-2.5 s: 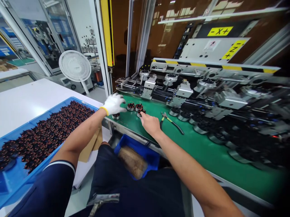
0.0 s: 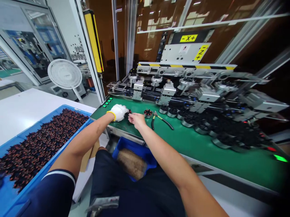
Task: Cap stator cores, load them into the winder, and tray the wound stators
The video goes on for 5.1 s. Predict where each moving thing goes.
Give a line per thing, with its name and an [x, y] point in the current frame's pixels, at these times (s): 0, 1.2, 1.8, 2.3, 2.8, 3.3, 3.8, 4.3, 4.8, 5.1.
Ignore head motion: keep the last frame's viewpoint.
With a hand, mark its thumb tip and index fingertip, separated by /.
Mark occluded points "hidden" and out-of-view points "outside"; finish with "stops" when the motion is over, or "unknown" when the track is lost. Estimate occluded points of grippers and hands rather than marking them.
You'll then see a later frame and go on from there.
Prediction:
copper-wound stator: [148, 113] [148, 113] [148, 113] [148, 113] [148, 113] [147, 115] [149, 118] [148, 112] [134, 130] [130, 132]
green and black wire cutters: [157, 118] [157, 118] [157, 118] [157, 118] [157, 118] [157, 118] [157, 118] [157, 118] [159, 119] [172, 136]
left hand: [124, 118]/[127, 113] [127, 122]/[127, 113] [130, 118]/[127, 115] [140, 114]/[139, 110] [143, 114]/[146, 111] [142, 119]/[145, 114] [149, 126]/[152, 117] [147, 119]/[153, 103] [137, 138]/[131, 109] [136, 141]/[124, 112]
right hand: [128, 112]/[129, 114] [130, 112]/[130, 114] [137, 123]/[137, 123] [152, 116]/[151, 118] [151, 113]/[150, 116] [149, 114]/[148, 117] [159, 129]/[158, 128] [163, 125]/[168, 118] [160, 125]/[160, 118] [178, 140]/[169, 135]

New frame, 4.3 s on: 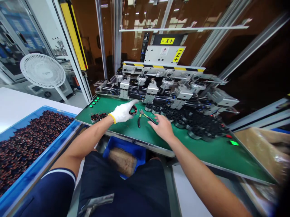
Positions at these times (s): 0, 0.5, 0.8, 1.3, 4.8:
copper-wound stator: [133, 111] [117, 129] [112, 132] [111, 138] hidden
copper-wound stator: [95, 118] [95, 118] [95, 118] [95, 118] [83, 120]
green and black wire cutters: [143, 116] [144, 117] [154, 132] [136, 165] [126, 171]
left hand: [132, 117]/[137, 102] [120, 137]/[114, 109] [119, 140]/[107, 112] [116, 148]/[105, 120] [89, 125]/[83, 107]
right hand: [147, 122]/[152, 115] [145, 122]/[145, 115] [159, 135]/[152, 131] [139, 191]/[135, 162] [132, 188]/[127, 169]

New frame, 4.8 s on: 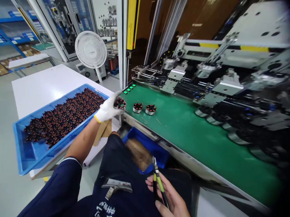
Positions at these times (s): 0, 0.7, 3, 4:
copper-wound stator: [120, 105] [127, 136] hidden hidden
copper-wound stator: [138, 107] [138, 107] [137, 107] [129, 140]
green and black wire cutters: [156, 176] [147, 167] hidden [151, 172]
left hand: [124, 112]/[121, 92] [132, 144]/[130, 119] [137, 114]/[141, 97] [134, 145]/[133, 130]
right hand: [159, 196]/[155, 173] [148, 190]/[146, 161] unknown

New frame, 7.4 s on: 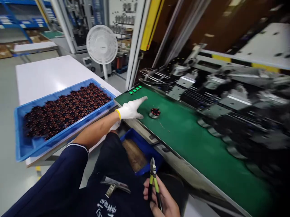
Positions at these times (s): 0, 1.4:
copper-wound stator: [155, 113] [140, 140]
left hand: [142, 118]/[147, 98] [146, 150]/[145, 133]
right hand: [149, 195]/[151, 176] [152, 191]/[156, 166]

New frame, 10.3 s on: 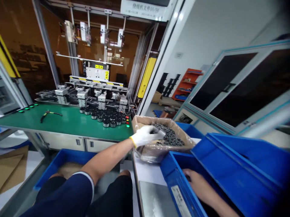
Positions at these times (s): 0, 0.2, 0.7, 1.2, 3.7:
unwound metal stator core: [157, 131] [140, 148] [133, 156] [133, 150] hidden
black plastic stator cap: hidden [189, 161] [149, 162] [143, 165] hidden
left hand: [161, 132]/[157, 136] [135, 138]/[144, 137] [127, 149]/[137, 145] [133, 154]/[137, 143] unknown
right hand: [181, 178]/[182, 180] [183, 161]/[183, 160] [154, 160]/[149, 153] [149, 163]/[146, 157] unknown

